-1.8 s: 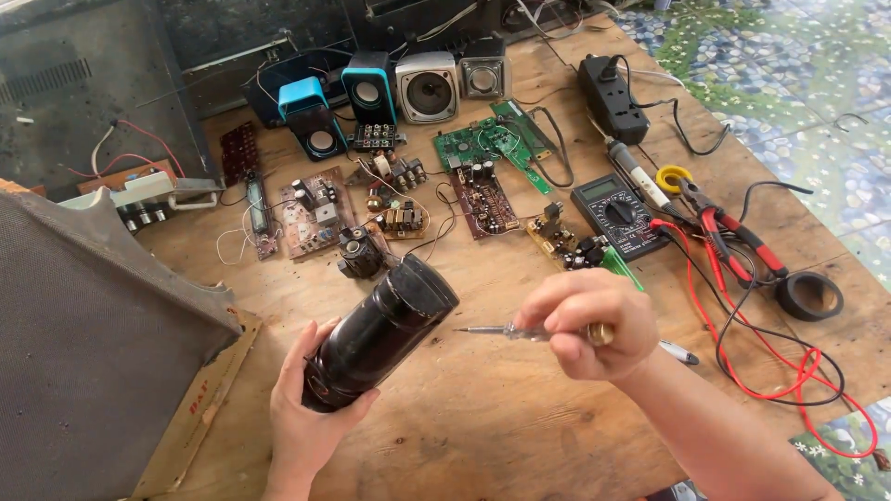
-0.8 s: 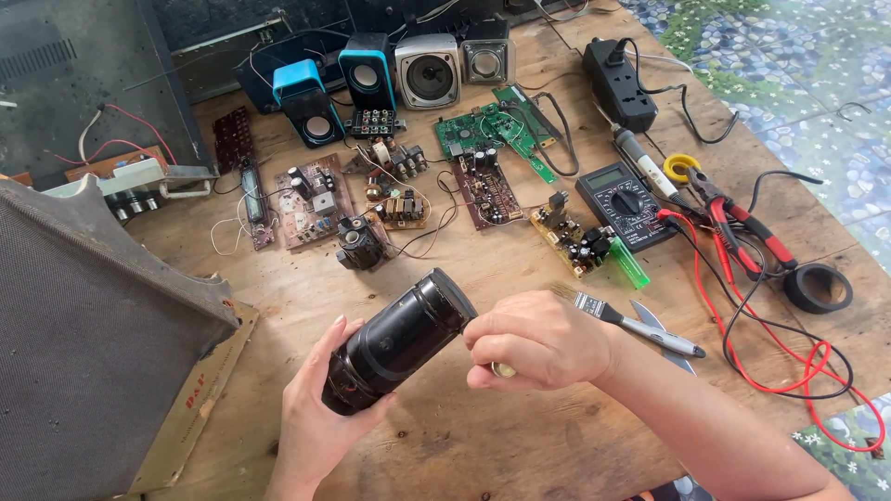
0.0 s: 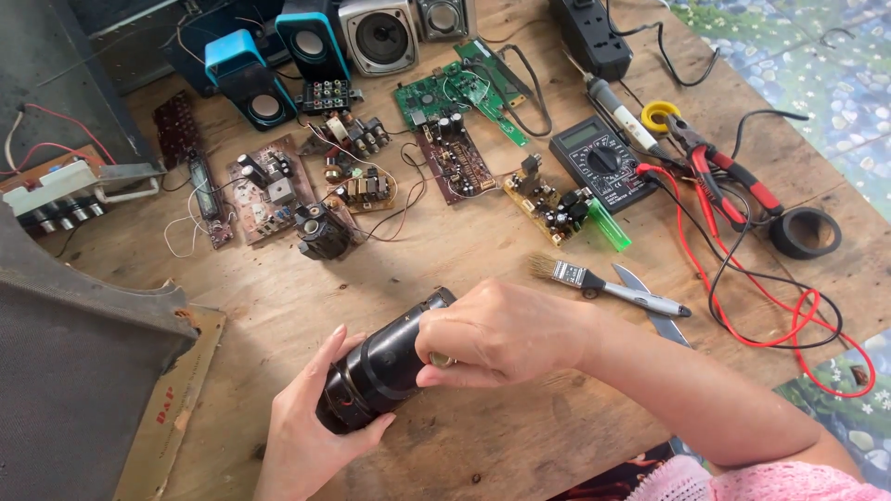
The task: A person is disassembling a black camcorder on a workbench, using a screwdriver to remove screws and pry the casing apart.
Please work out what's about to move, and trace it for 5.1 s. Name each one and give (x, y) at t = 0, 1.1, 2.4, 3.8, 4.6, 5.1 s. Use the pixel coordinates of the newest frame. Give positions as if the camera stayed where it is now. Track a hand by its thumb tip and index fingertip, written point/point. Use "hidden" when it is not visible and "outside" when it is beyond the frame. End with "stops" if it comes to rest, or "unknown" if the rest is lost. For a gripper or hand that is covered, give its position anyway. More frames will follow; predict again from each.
black camcorder body: (383, 366) (415, 367) (360, 387) (307, 367) (320, 372) (321, 373)
clear-handled tester screwdriver: (440, 356) (546, 292) (568, 311) (559, 310) (559, 310) hidden
left hand: (390, 415)/(343, 328) (403, 418)/(361, 346) (371, 431)/(283, 404) (323, 413)/(232, 368) (320, 425)/(255, 355) (321, 425)/(256, 351)
right hand: (430, 379)/(438, 355) (542, 280)/(538, 282) (585, 309)/(578, 301) (405, 271)/(410, 276) (384, 343)/(372, 343) (378, 340)/(381, 343)

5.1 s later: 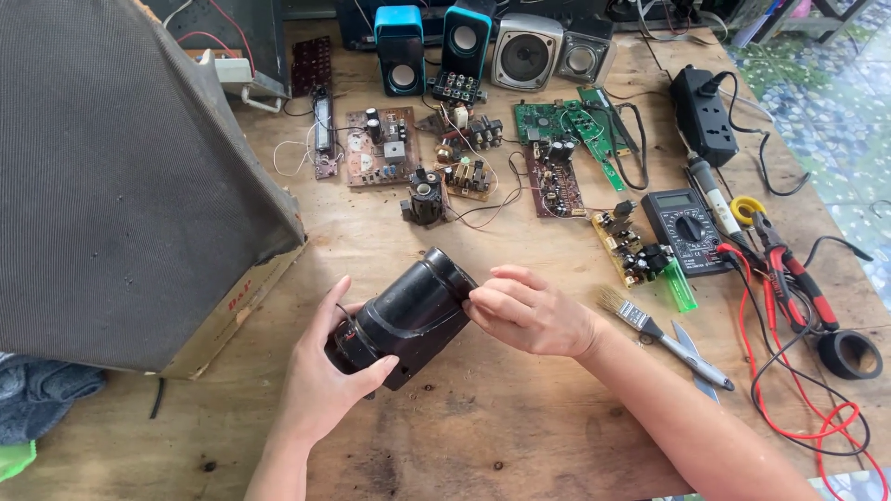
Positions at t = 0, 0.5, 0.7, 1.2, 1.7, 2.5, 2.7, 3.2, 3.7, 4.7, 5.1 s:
black camcorder body: (404, 319) (406, 319) (405, 319) (405, 317) (402, 318) (415, 327) (417, 329) (422, 335) stops
clear-handled tester screwdriver: hidden hidden hidden hidden hidden (585, 335) (589, 335) (614, 335) (600, 334) (540, 339) (539, 340)
left hand: (392, 364)/(351, 278) (393, 361)/(351, 277) (393, 360)/(351, 276) (394, 358)/(349, 275) (392, 359)/(349, 277) (403, 379)/(361, 287) (403, 381)/(363, 289) (408, 388)/(370, 296) stops
right hand: (468, 308)/(475, 309) (475, 311)/(476, 310) (475, 314)/(475, 314) (488, 318)/(470, 310) (477, 305)/(465, 307) (613, 357)/(615, 323) (630, 358)/(629, 326) (650, 358)/(650, 341) (580, 344)/(575, 328) (531, 354)/(526, 338) (528, 354)/(525, 339)

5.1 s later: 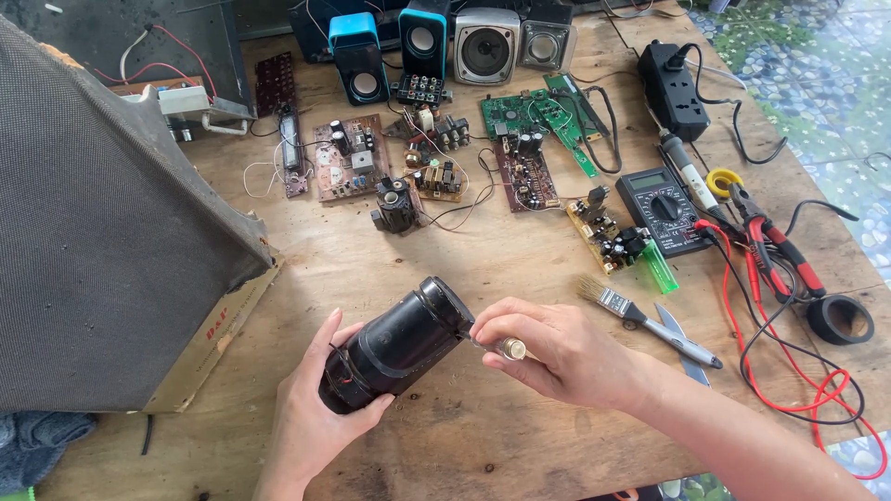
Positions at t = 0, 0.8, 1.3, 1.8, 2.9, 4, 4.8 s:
black camcorder body: (395, 345) (395, 345) (395, 345) (397, 346) (403, 350) (417, 355) (382, 341)
clear-handled tester screwdriver: (491, 345) (492, 372) (493, 380) (493, 382) (561, 360) (516, 394) (564, 351)
left hand: (387, 399)/(340, 312) (387, 399)/(339, 312) (388, 398)/(340, 311) (388, 399)/(341, 312) (393, 402)/(347, 319) (405, 404)/(372, 338) (378, 389)/(310, 323)
right hand: (489, 357)/(487, 342) (494, 389)/(486, 372) (505, 399)/(487, 388) (512, 403)/(487, 391) (577, 379)/(566, 369) (545, 444)/(524, 418) (584, 380)/(570, 361)

